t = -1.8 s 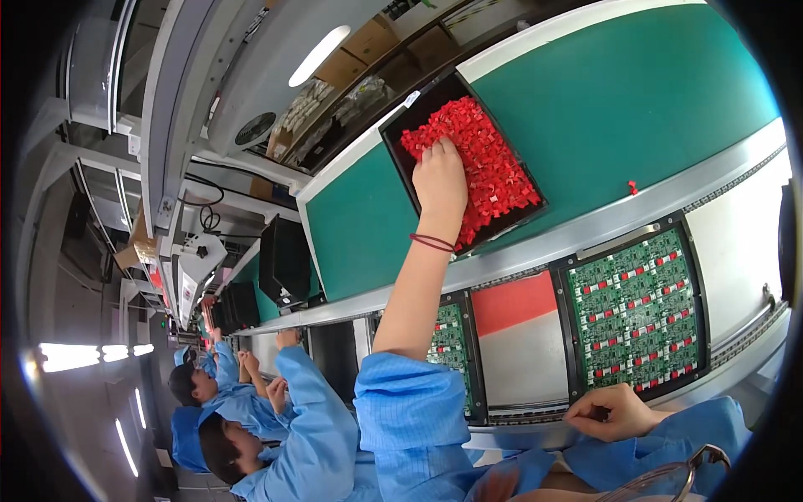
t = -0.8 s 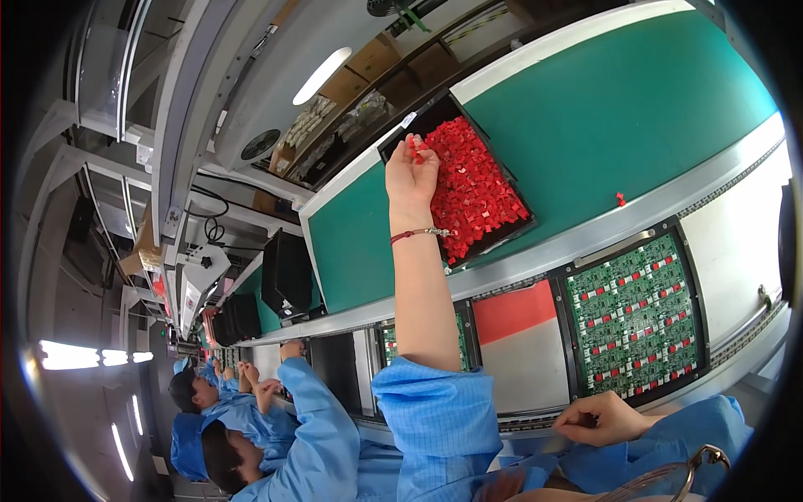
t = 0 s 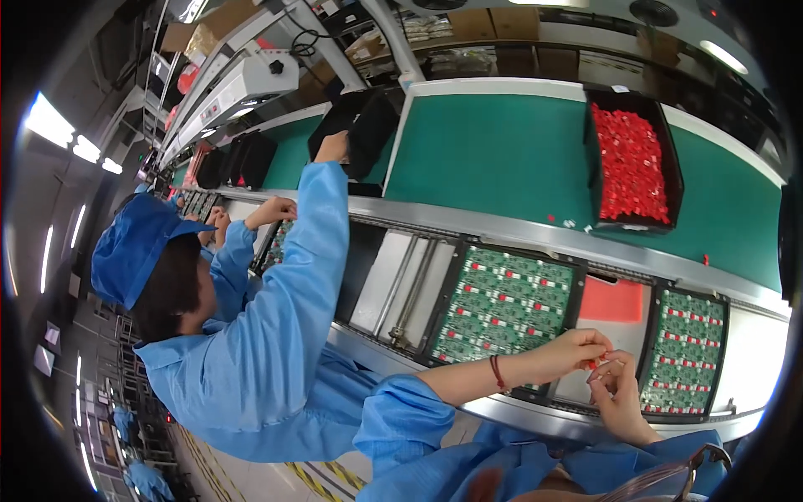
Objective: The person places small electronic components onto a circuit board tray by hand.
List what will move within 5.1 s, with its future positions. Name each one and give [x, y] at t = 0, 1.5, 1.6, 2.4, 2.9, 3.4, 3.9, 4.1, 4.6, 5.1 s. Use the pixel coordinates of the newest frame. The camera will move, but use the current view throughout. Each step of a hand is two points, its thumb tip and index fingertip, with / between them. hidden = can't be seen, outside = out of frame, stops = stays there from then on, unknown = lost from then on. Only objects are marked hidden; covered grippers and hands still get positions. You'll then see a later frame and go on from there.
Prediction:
handful of small red connectors: [590, 364] [476, 227] [482, 228] [462, 249] [462, 261] [477, 270] [503, 275] [515, 277] [517, 280] [505, 267]
small red connector: [602, 361] [557, 389] [557, 393] [549, 395] [546, 394] [545, 392] [567, 400] [597, 389] [573, 394] [567, 395]
left hand: [603, 348]/[610, 352] [467, 228]/[473, 216] [473, 231]/[479, 218] [480, 247]/[480, 243] [475, 264]/[476, 257] [481, 271]/[483, 264] [509, 274]/[509, 253] [520, 284]/[527, 266] [521, 268]/[523, 277] [528, 271]/[527, 274]
right hand: [591, 388]/[604, 359] [567, 398]/[569, 389] [564, 403]/[565, 392] [555, 403]/[553, 391] [550, 403]/[549, 390] [547, 398]/[545, 385] [573, 408]/[571, 397] [598, 396]/[597, 385] [573, 400]/[575, 388] [567, 403]/[569, 391]

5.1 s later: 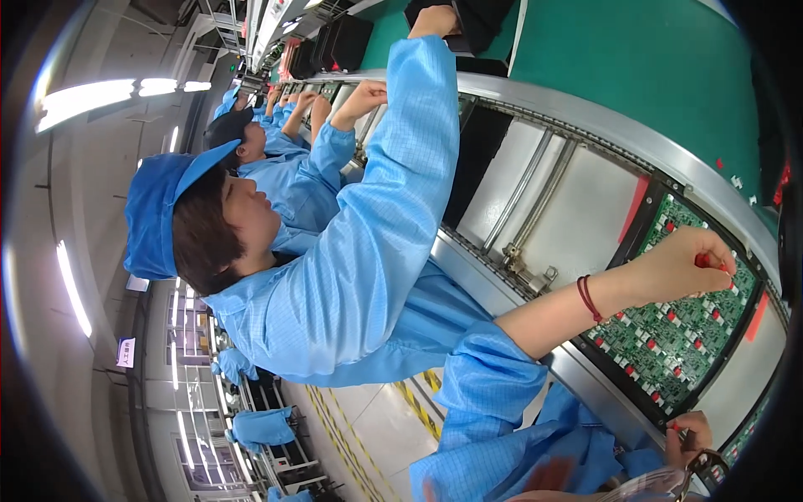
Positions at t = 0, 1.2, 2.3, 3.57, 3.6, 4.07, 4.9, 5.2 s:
handful of small red connectors: [704, 260] [700, 239] [687, 236] [699, 265] [701, 267] hidden hidden hidden
small red connector: [675, 425] [682, 418] [657, 435] [652, 428] [653, 428] [662, 429] [694, 424] [735, 379]
left hand: [726, 283]/[722, 284] [713, 243]/[714, 251] [687, 232]/[687, 226] [692, 271]/[701, 260] [692, 269]/[700, 258] [697, 284]/[698, 277] [709, 259]/[708, 256] [719, 250]/[717, 246]
right hand: [670, 432]/[680, 424] [682, 423]/[685, 418] [658, 444]/[666, 434] [689, 412]/[698, 401] [689, 412]/[699, 400] [657, 437]/[661, 425] [690, 424]/[696, 418] [734, 383]/[736, 378]

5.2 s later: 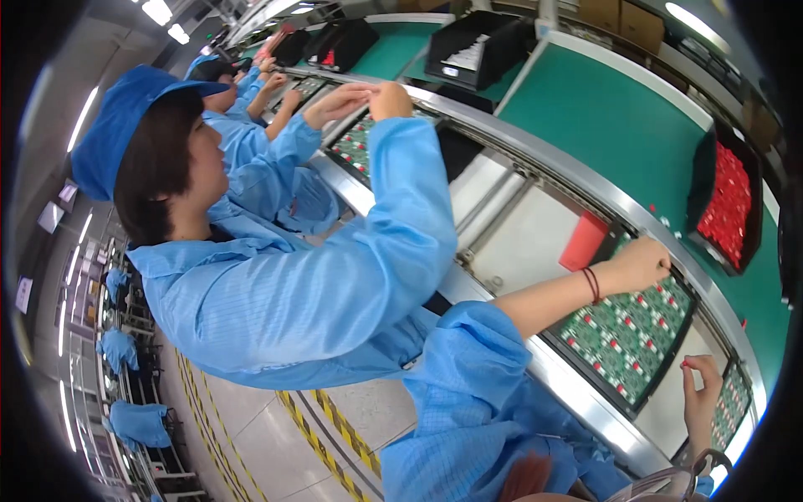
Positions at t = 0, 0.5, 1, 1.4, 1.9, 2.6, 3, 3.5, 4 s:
small red connector: [689, 364] [687, 291] [680, 307] [681, 309] [666, 290] stops
left hand: [664, 272]/[661, 270] [656, 230]/[659, 228] [662, 229]/[663, 238] [665, 233]/[659, 240] [663, 231]/[662, 240] [657, 229]/[660, 236] [652, 227]/[651, 229] [653, 240]/[645, 240] [645, 242]/[638, 242]
right hand: [686, 371]/[689, 366] [687, 300]/[688, 293] [681, 313]/[682, 308] [682, 315]/[683, 311] [705, 285]/[708, 262] [704, 198]/[705, 188] [713, 213]/[714, 208] [693, 362]/[692, 357] [698, 359]/[693, 358]

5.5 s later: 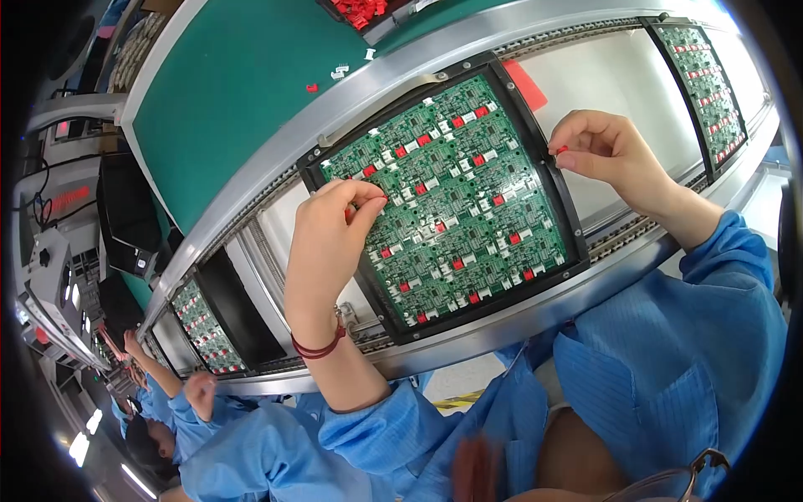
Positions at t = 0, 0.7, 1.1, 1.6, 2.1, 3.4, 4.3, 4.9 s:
small red connector: [561, 151] [559, 130] [552, 142] [525, 144] [489, 157] [485, 157] hidden hidden
left hand: [381, 204]/[375, 198] [373, 208]/[369, 203] [374, 206]/[368, 201] [380, 214]/[375, 208] [371, 204]/[366, 179] [350, 199]/[356, 183] [338, 173]/[351, 163] [347, 141]/[348, 141]
right hand: [562, 163]/[555, 152] [561, 140]/[552, 120] [554, 151]/[544, 138] [537, 151]/[515, 139] [502, 161]/[477, 116] [509, 160]/[481, 139] [531, 134]/[556, 136] outside

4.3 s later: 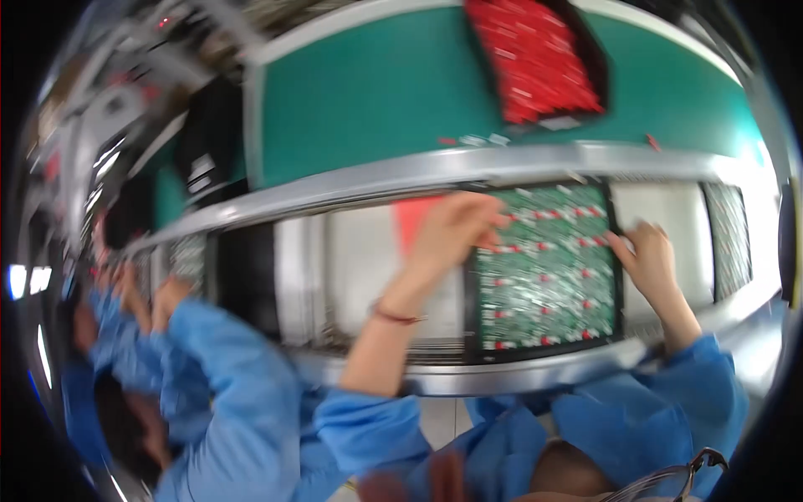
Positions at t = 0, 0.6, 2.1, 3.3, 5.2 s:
small red connector: hidden hidden [619, 252] [604, 260] hidden
left hand: [490, 209]/[494, 208] [512, 188]/[506, 189] [519, 242]/[516, 234] [518, 242]/[515, 237] [549, 250]/[546, 240]
right hand: [612, 238]/[625, 246] [586, 94]/[578, 81] [620, 260]/[617, 241] [608, 269]/[604, 257] unknown

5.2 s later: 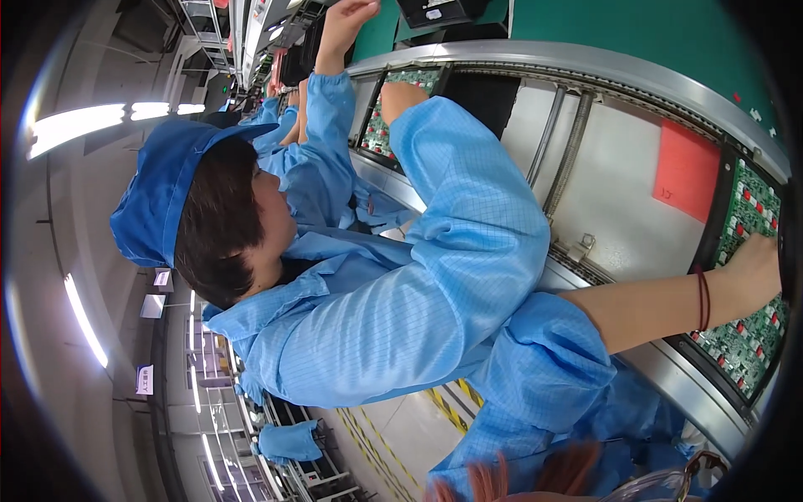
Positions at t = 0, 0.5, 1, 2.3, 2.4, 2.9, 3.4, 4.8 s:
handful of small red connectors: hidden hidden hidden [772, 257] [772, 255] hidden [766, 174] [761, 205]
left hand: [766, 286]/[768, 274] [769, 294]/[769, 285] [771, 286]/[774, 279] [769, 258]/[772, 250] [769, 255]/[771, 246] [771, 252]/[779, 234] [749, 193]/[758, 160] [763, 211]/[765, 199]

